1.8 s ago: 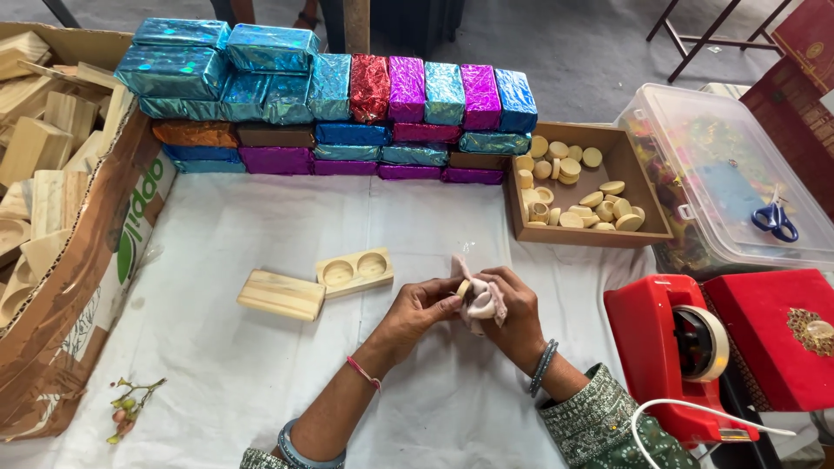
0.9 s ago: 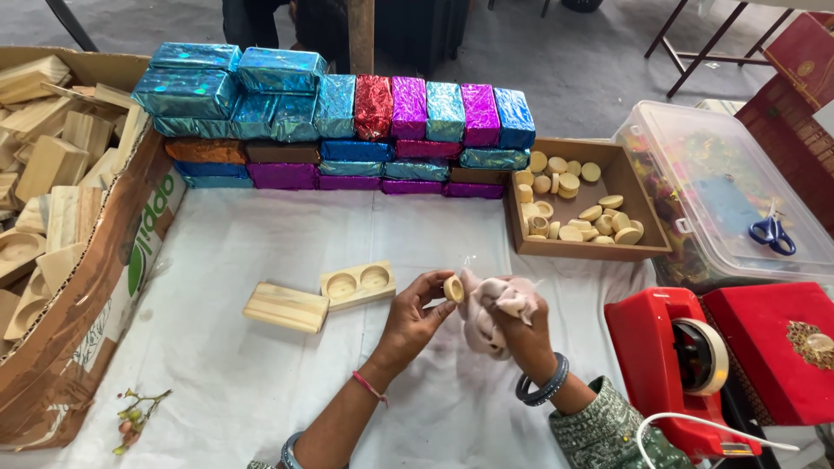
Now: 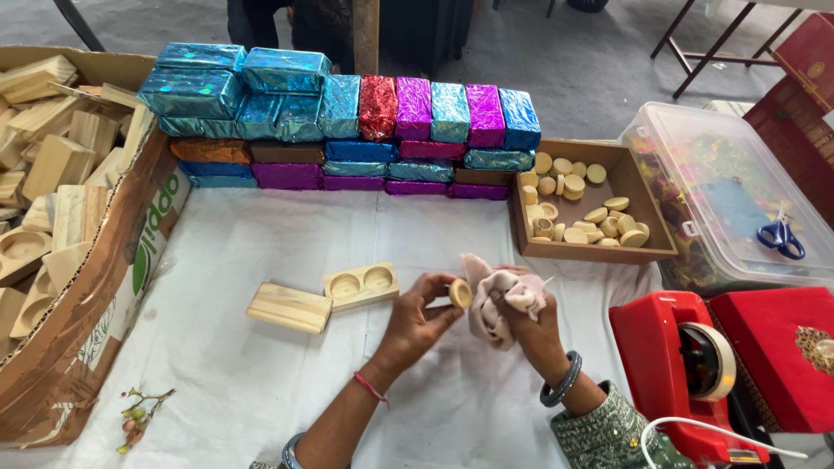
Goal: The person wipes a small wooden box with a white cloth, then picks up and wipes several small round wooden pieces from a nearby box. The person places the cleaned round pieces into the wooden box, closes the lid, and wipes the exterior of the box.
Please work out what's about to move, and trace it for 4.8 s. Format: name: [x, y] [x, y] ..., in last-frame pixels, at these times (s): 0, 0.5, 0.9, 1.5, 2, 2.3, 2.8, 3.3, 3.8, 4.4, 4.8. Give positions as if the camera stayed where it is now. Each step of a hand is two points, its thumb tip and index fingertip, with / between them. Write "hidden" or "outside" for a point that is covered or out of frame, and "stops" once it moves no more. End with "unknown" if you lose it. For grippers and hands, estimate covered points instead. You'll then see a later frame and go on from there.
white cloth: [502, 298] [491, 310] [491, 308] [468, 325] [490, 309] [493, 309] [493, 315] [482, 314] [467, 331] [492, 315] [486, 308]
small round wooden piece: [460, 293] [468, 304] [469, 304] [454, 296] [463, 299] [473, 300] [473, 306] [457, 299] [454, 292] [468, 300] [465, 299]
left hand: [461, 309]/[456, 279] [461, 321]/[464, 289] [467, 313]/[474, 298] [459, 307]/[464, 286] [464, 311]/[464, 288] [473, 316]/[477, 293] [470, 317]/[475, 292] [447, 295]/[462, 278] [447, 291]/[461, 274] [457, 300]/[473, 290] [470, 310]/[465, 306]
right hand: [495, 295]/[494, 278] [474, 311]/[476, 294] [470, 316]/[475, 290] [457, 325]/[462, 294] [473, 306]/[477, 285] [468, 315]/[473, 292] [476, 313]/[478, 288] [470, 321]/[470, 292] [463, 334]/[454, 291] [476, 309]/[476, 301] [476, 308]/[480, 285]

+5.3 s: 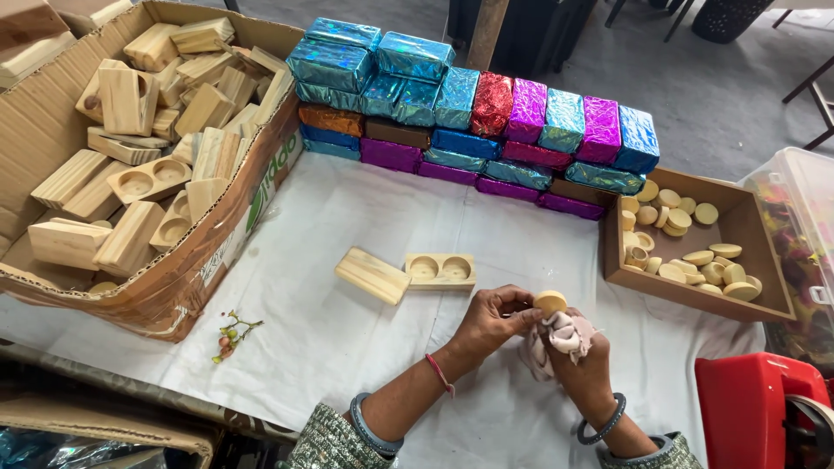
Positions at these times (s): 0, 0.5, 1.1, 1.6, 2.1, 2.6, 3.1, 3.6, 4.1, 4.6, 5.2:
white cloth: [560, 340] [569, 334] [560, 340] [549, 336] [573, 333] [560, 331] [556, 341] [560, 341] [568, 338] [542, 338] [557, 325]
small round wooden piece: [550, 304] [547, 310] [541, 309] [531, 299] [531, 303] [541, 320] [541, 322] [541, 324] [541, 327] [480, 295] [414, 262]
left hand: [539, 315]/[541, 305] [539, 312]/[548, 308] [546, 314]/[555, 309] [530, 298]/[546, 293] [534, 313]/[540, 287] [543, 327]/[551, 316] [542, 321]/[546, 331] [542, 330]/[547, 327] [546, 345]/[547, 316] [531, 331]/[530, 299] [427, 272]/[416, 264]
right hand: [544, 331]/[544, 319] [549, 326]/[562, 298] [544, 333]/[561, 309] [539, 338]/[554, 303] [581, 321]/[582, 300] [544, 335]/[551, 301] [546, 339]/[553, 310] [547, 332]/[559, 316] [550, 333]/[554, 320] [530, 350]/[531, 312] [545, 327]/[551, 311]

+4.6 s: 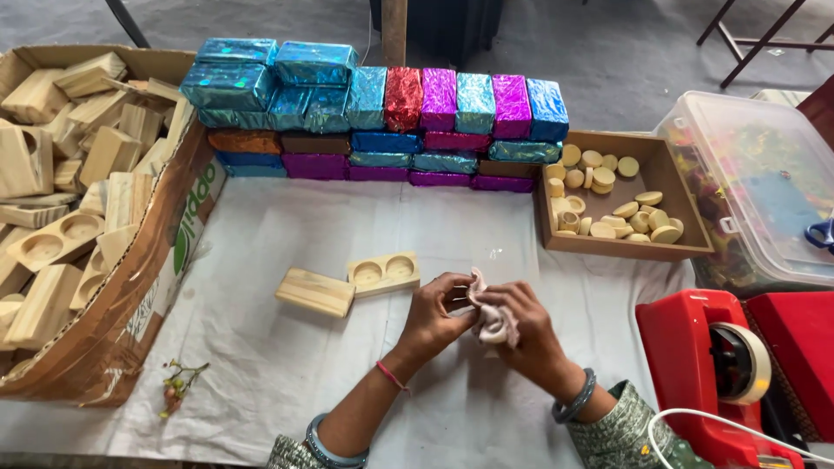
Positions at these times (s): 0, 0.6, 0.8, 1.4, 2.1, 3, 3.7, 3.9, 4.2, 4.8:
white cloth: [493, 317] [508, 300] [507, 302] [499, 296] hidden [527, 278] [500, 303] [501, 312] stops
small round wooden piece: [431, 286] [362, 267] [371, 274] stops
small round wooden piece: [603, 176] [603, 176] [603, 176] [603, 176] hidden [470, 290] [476, 298] [478, 297] [481, 297] hidden
left hand: [482, 311]/[477, 281] [373, 275]/[361, 270] [379, 283]/[371, 277] [394, 265]/[389, 239] [606, 182]/[613, 172] [460, 283]/[479, 283] [473, 304]/[480, 288] stops
right hand: [484, 330]/[477, 293] [498, 303]/[501, 287] [499, 304]/[498, 290] [497, 301]/[502, 285] [499, 315]/[503, 297] [522, 273]/[524, 266] [486, 311]/[488, 296] [483, 312]/[492, 286] stops

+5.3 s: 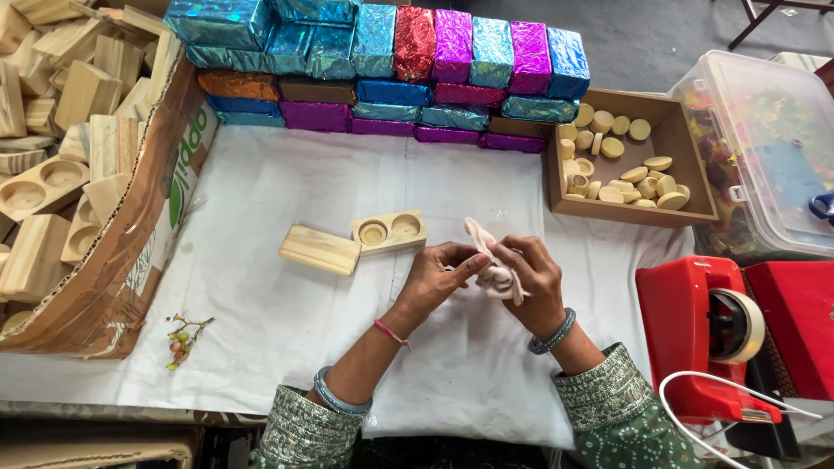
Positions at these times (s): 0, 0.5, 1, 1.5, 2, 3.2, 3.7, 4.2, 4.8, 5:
white cloth: [499, 274] [502, 270] [499, 273] [504, 272] [521, 267] [497, 277] [532, 257] [508, 272] [504, 279] [516, 269]
small round wooden piece: hidden hidden hidden [473, 241] [478, 241] hidden [482, 250] [487, 258] [490, 261] [497, 255]
left hand: [484, 259]/[483, 250] [487, 264]/[493, 250] [487, 265]/[489, 251] [470, 245]/[479, 227] [479, 258]/[483, 224] [483, 258]/[491, 249] [468, 248]/[491, 244] [487, 265]/[491, 251] [487, 265]/[494, 258] [486, 270]/[496, 252]
right hand: [484, 274]/[494, 239] [486, 273]/[497, 238] [485, 271]/[494, 239] [491, 268]/[500, 238] [514, 262]/[509, 251] [486, 274]/[481, 238] [519, 245]/[518, 240] [491, 267]/[493, 244] [488, 276]/[497, 243] [499, 266]/[501, 247]

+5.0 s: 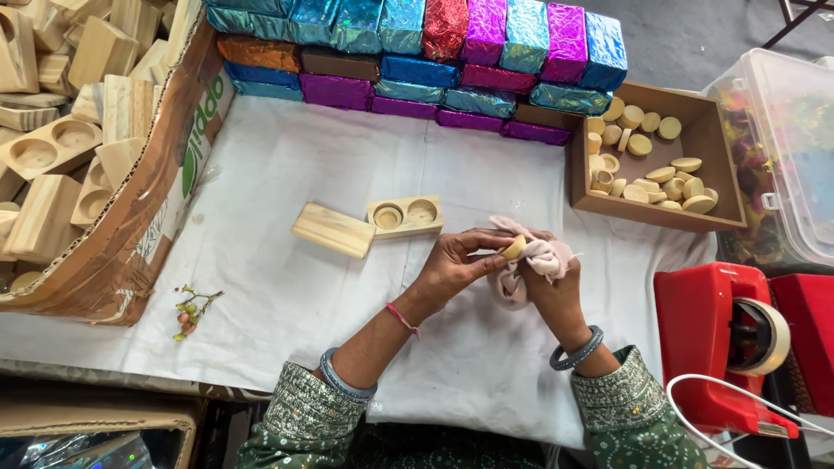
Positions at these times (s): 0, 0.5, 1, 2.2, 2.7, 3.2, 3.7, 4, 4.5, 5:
white cloth: [532, 262] [531, 258] [508, 270] [532, 268] [520, 266] [517, 268] [515, 269] [532, 256] [553, 250] [576, 275]
small round wooden piece: [515, 246] [495, 236] [492, 238] [484, 239] [425, 210] [423, 208] [419, 211] stops
flat wooden box lid: [332, 229] [332, 229] [332, 229] [332, 229] [332, 229] [332, 229] [332, 229] [332, 229] [332, 229] [317, 241]
left hand: [503, 260]/[514, 243] [486, 236]/[498, 235] [494, 247]/[495, 242] [498, 261]/[491, 223] [441, 222]/[424, 196] [439, 224]/[421, 198] [437, 221]/[418, 195] [347, 172]/[332, 139] [281, 173]/[247, 163] [291, 171]/[272, 165]
right hand: [514, 257]/[518, 239] [518, 253]/[516, 241] [493, 274]/[502, 238] [511, 261]/[515, 251] [508, 252]/[512, 249] [502, 255]/[506, 251] [501, 256]/[503, 252] [518, 251]/[521, 239] [530, 253]/[551, 224] [438, 263]/[444, 206]

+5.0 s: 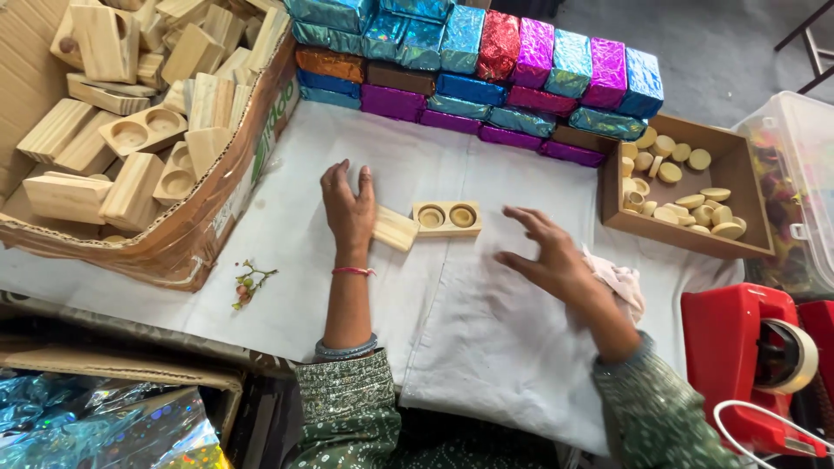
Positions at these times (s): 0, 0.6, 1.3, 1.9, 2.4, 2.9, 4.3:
white cloth: [618, 284] [618, 284] [618, 284] [618, 284] [618, 284] [599, 272] [556, 245]
small round wooden piece: [431, 216] [474, 232] [480, 246] hidden hidden hidden hidden
small round wooden piece: [463, 216] [507, 239] [509, 245] hidden hidden hidden hidden
wooden box base with two round holes: [446, 219] [491, 238] [483, 250] [486, 263] [484, 258] [492, 260] [484, 254]
flat wooden box lid: [390, 228] [432, 228] [512, 221] [520, 238] [515, 235] [514, 236] [543, 229]
left hand: [365, 167]/[345, 161] [412, 176]/[395, 165] [498, 201]/[479, 175] [493, 272]/[487, 219] [479, 265]/[479, 223] [484, 266]/[481, 225] [512, 255]/[505, 217]
right hand: [496, 259]/[505, 208] [499, 263]/[518, 211] [510, 268]/[537, 205] [513, 268]/[523, 218] [513, 267]/[525, 221] [591, 298]/[597, 258] [530, 265]/[550, 220]

